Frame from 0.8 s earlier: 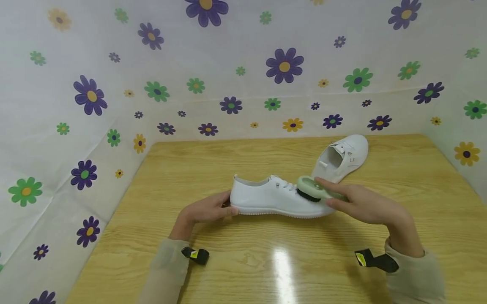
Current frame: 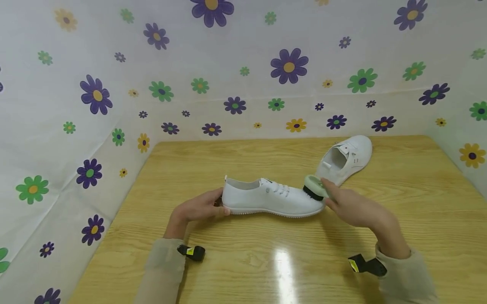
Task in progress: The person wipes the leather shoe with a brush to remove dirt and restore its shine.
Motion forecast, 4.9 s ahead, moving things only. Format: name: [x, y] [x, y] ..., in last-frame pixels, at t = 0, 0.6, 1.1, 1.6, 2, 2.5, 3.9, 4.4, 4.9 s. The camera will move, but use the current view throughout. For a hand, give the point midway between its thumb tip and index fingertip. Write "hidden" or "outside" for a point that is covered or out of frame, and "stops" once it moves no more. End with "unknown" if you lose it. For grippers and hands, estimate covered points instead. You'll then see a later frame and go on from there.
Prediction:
pale green shoe brush: [323, 192] [328, 198] [318, 202] [330, 203] [322, 206] [320, 203] [330, 203] [331, 197] [314, 195]
right hand: [306, 187] [312, 196] [302, 197] [316, 212] [308, 212] [306, 204] [315, 202] [315, 198] [302, 193]

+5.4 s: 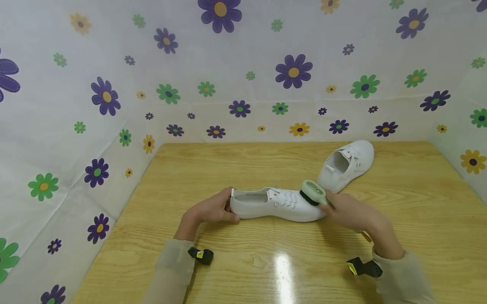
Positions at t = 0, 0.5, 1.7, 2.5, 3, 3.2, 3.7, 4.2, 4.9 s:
white leather lace-up shoe: [278, 204] [278, 205] [287, 206] [289, 213] [273, 200] [266, 192] [268, 197] [269, 198] [271, 195]
pale green shoe brush: [321, 198] [340, 200] [345, 191] [341, 190] [337, 192] [333, 192] [326, 192] [310, 192] [267, 197]
left hand: [234, 204] [237, 205] [240, 193] [244, 194] [230, 184] [224, 181] stops
right hand: [309, 200] [325, 206] [334, 197] [332, 197] [328, 198] [322, 196] [315, 197] [301, 190] [265, 193]

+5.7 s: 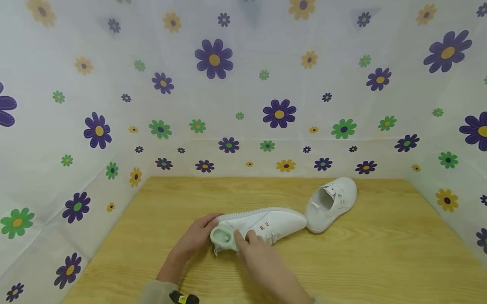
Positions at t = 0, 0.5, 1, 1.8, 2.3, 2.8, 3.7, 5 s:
white leather lace-up shoe: [259, 226] [260, 226] [260, 226] [259, 227] [260, 227] [260, 228] [264, 235] [264, 234]
pale green shoe brush: [231, 241] [232, 240] [235, 237] [243, 228] [244, 232] [240, 236] [245, 239] [249, 236]
right hand: [231, 234] [233, 233] [235, 232] [240, 226] [241, 228] [239, 229] [242, 234] [247, 230]

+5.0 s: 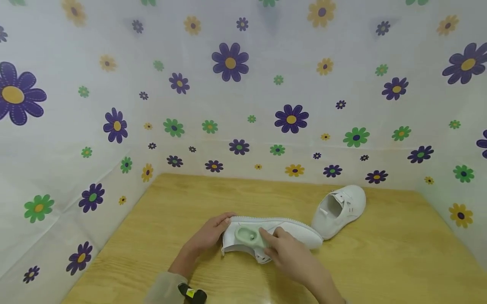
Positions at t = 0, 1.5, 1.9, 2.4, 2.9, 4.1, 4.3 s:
pale green shoe brush: [256, 239] [251, 244] [251, 241] [259, 239] [259, 241] [274, 236] [269, 236]
right hand: [254, 233] [251, 237] [250, 236] [257, 235] [257, 235] [268, 233] [265, 234]

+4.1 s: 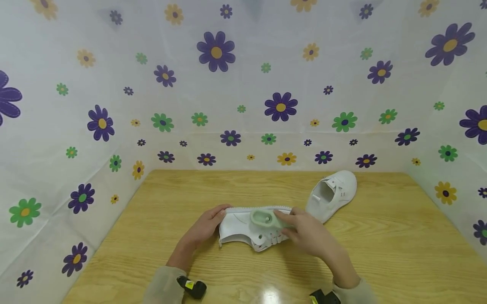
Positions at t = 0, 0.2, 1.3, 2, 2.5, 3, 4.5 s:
pale green shoe brush: [272, 220] [266, 221] [268, 230] [283, 222] [288, 223] [284, 218] [293, 222]
right hand: [265, 218] [262, 219] [265, 224] [276, 219] [281, 220] [279, 216] [286, 218]

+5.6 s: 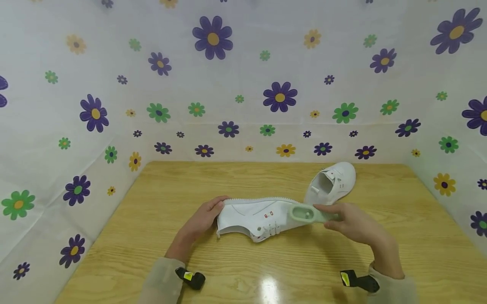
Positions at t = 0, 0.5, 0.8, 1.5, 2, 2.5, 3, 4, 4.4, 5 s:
pale green shoe brush: [313, 215] [311, 217] [294, 215] [287, 222] [299, 223] [312, 218] [289, 219] [305, 217] [291, 215] [280, 219]
right hand: [302, 211] [302, 211] [291, 211] [285, 216] [292, 219] [302, 214] [285, 214] [297, 213] [285, 212] [276, 215]

